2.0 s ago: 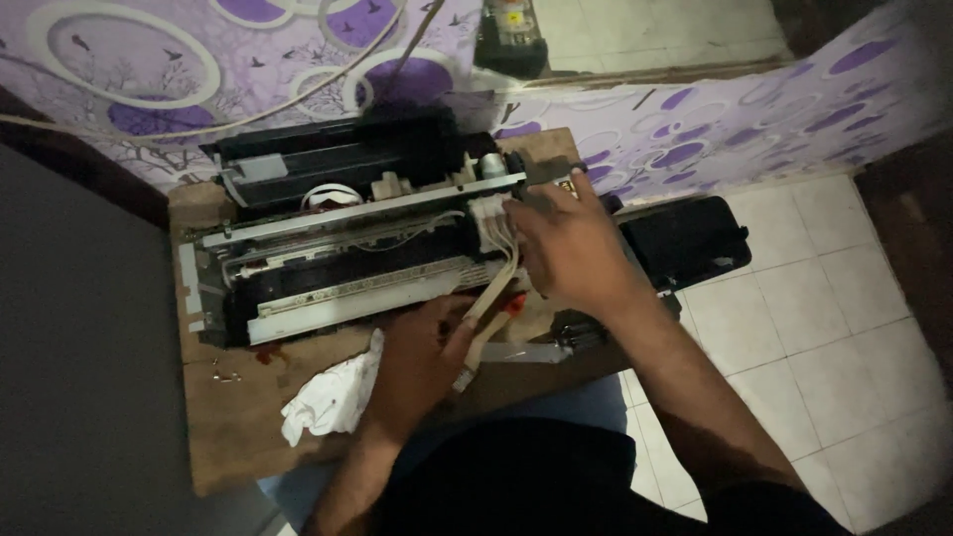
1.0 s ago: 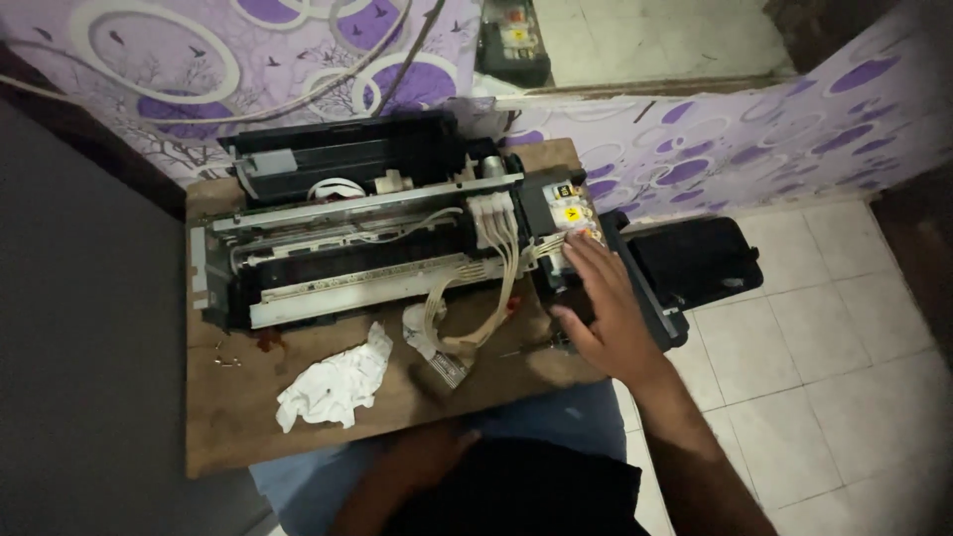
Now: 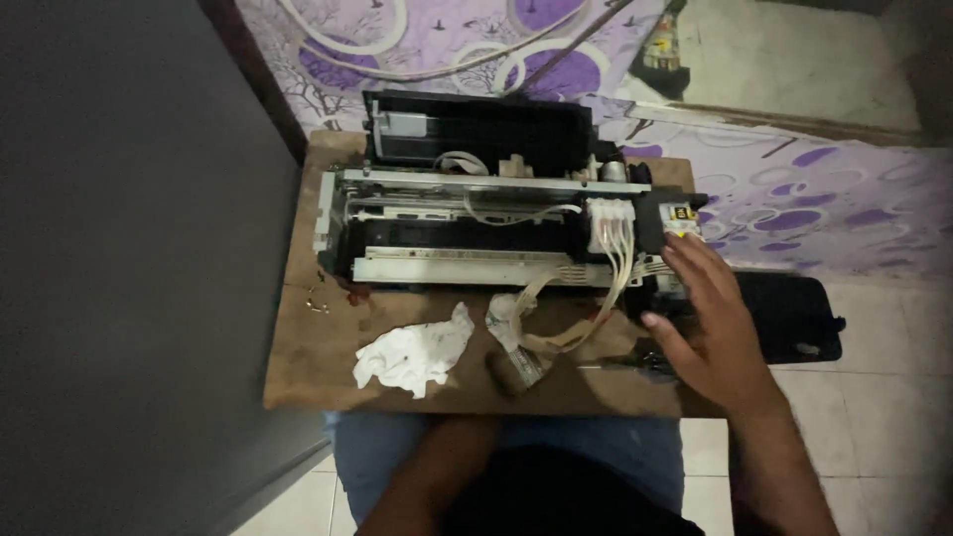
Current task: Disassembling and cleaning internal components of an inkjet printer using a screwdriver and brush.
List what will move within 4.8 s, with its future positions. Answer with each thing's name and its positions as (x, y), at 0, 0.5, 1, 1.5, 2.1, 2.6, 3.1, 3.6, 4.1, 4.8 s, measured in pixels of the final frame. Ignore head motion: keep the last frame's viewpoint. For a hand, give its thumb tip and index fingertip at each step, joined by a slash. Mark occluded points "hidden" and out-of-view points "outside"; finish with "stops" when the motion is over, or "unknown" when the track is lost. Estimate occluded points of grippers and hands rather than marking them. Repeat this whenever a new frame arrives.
small ink-stained tissue wad: (503, 317) (503, 317) (503, 317) (503, 317) (503, 317) (503, 317) (503, 317) (497, 334) (491, 325) (367, 346)
left hand: (527, 386)/(524, 371) (534, 366)/(532, 357) (535, 415)/(540, 403) (425, 450)/(426, 398) (422, 387)/(418, 356) (408, 384)/(388, 363) (375, 378)/(373, 366) (422, 373)/(417, 352) (400, 366)/(400, 349) (371, 359)/(358, 350)
right hand: (646, 314)/(661, 249) (656, 321)/(663, 264) (706, 336)/(730, 282) (775, 330)/(807, 285) (721, 337)/(724, 304) (747, 337)/(750, 306) (625, 384)/(610, 358) (504, 334)/(507, 327) (516, 330)/(511, 313) (453, 374)/(448, 351)

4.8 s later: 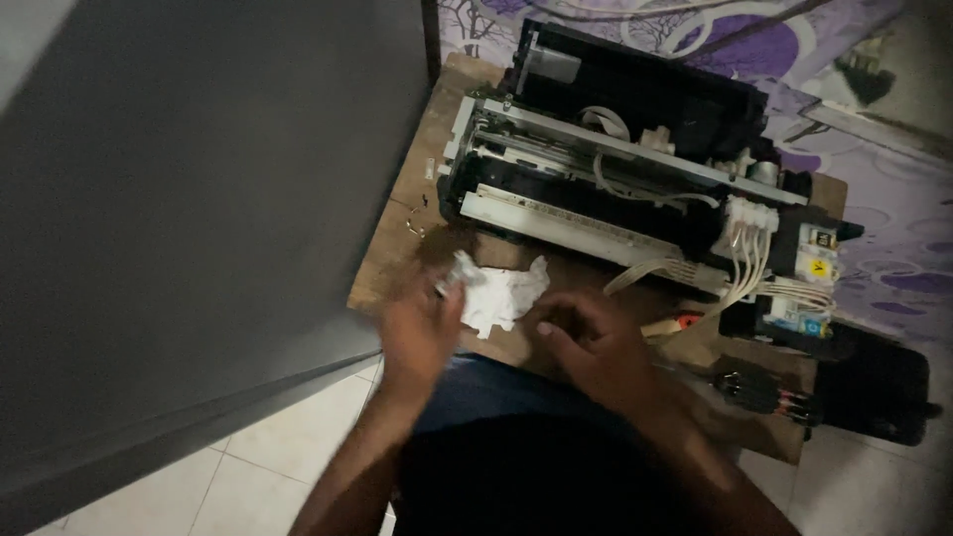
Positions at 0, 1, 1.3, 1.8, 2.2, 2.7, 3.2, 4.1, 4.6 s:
small ink-stained tissue wad: (456, 274) (463, 242) (455, 238) (455, 237) (461, 245) (461, 244) (463, 246) (455, 240) (472, 251)
left hand: (463, 287)/(451, 275) (484, 288)/(479, 249) (504, 273)/(469, 238) (513, 282)/(466, 236) (515, 297)/(474, 251) (523, 297)/(474, 247) (524, 299)/(478, 250) (521, 295)/(471, 244) (528, 303)/(496, 268)
right hand: (541, 324)/(540, 301) (565, 352)/(554, 332) (566, 351)/(562, 335) (569, 360)/(560, 342) (573, 364)/(563, 346) (563, 385)/(551, 367) (587, 402)/(577, 386) (634, 423)/(625, 402) (694, 505)/(688, 491)

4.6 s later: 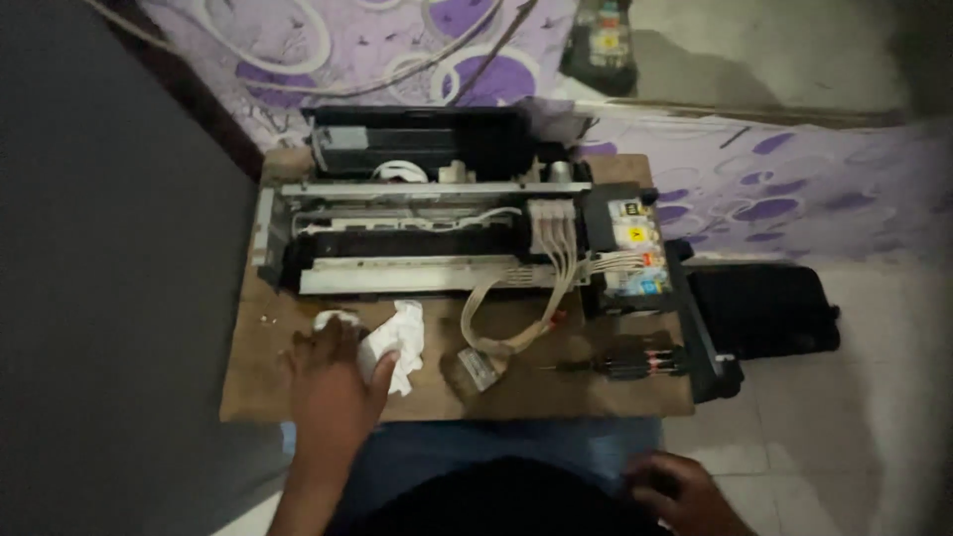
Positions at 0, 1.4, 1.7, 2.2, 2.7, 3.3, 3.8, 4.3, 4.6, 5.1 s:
small ink-stained tissue wad: (337, 320) (289, 366) stops
left hand: (393, 353)/(356, 329) (252, 346)/(235, 316) (257, 334)/(259, 300) (248, 301)/(250, 299) (241, 332)/(235, 314) (260, 339)/(262, 349) (262, 335)/(254, 336) (301, 352)/(298, 359) (461, 378)/(474, 344) (489, 346)/(485, 339)
right hand: (632, 488)/(625, 475) (599, 439)/(594, 426) (594, 439)/(590, 427) (603, 438)/(597, 426) (617, 428)/(614, 410) (609, 428)/(607, 418) (588, 447)/(583, 435) (581, 446)/(577, 436) (592, 469)/(585, 450) (556, 386)/(562, 362)

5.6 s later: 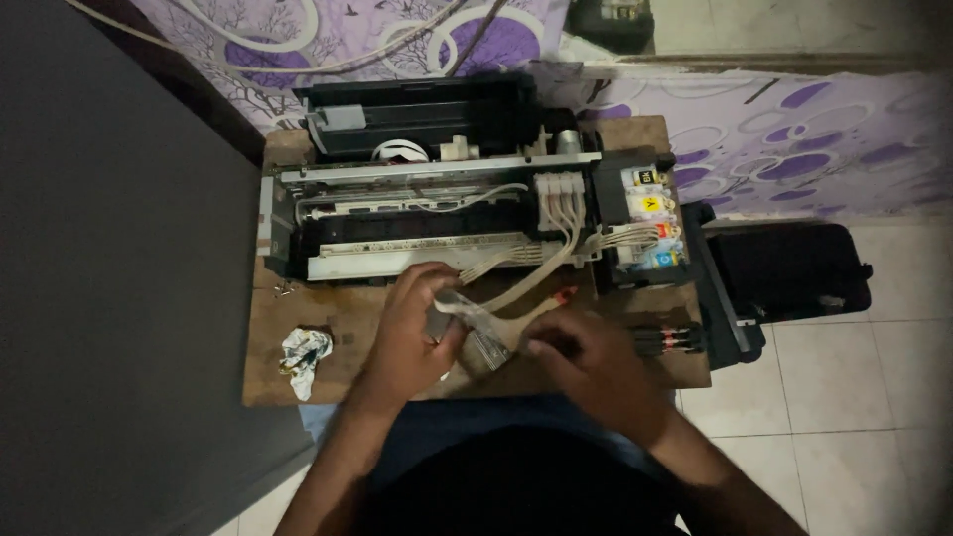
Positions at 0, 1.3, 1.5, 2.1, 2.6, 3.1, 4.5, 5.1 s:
bundle of ink tubes with clear plastic strip: (514, 280) (503, 246) (503, 255) (511, 267) (509, 273) (511, 276) (497, 223) (496, 220)
left hand: (462, 312)/(464, 280) (433, 241)/(431, 231) (448, 252)/(447, 236) (437, 283)/(452, 250) (438, 267)/(444, 236) (433, 258)/(441, 229) (434, 279)/(429, 239) (426, 265)/(425, 242)
right hand: (526, 345)/(524, 330) (477, 329)/(484, 270) (478, 320)/(485, 272) (498, 298)/(481, 251) (498, 311)/(482, 259) (495, 304)/(478, 246) (440, 243)/(449, 262) (437, 248)/(438, 255)

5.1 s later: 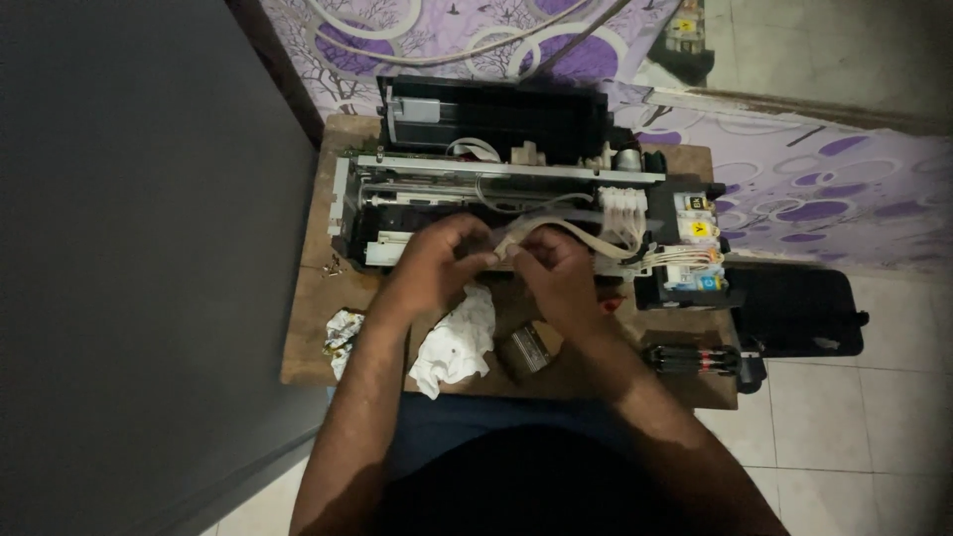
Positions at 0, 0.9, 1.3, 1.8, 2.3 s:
left hand: (495, 264)/(493, 241) (487, 246)/(496, 216) (492, 261)/(498, 227) stops
right hand: (509, 248)/(508, 255) (530, 281)/(532, 248) (533, 280)/(543, 267) (542, 268)/(538, 251) (537, 269)/(538, 254)

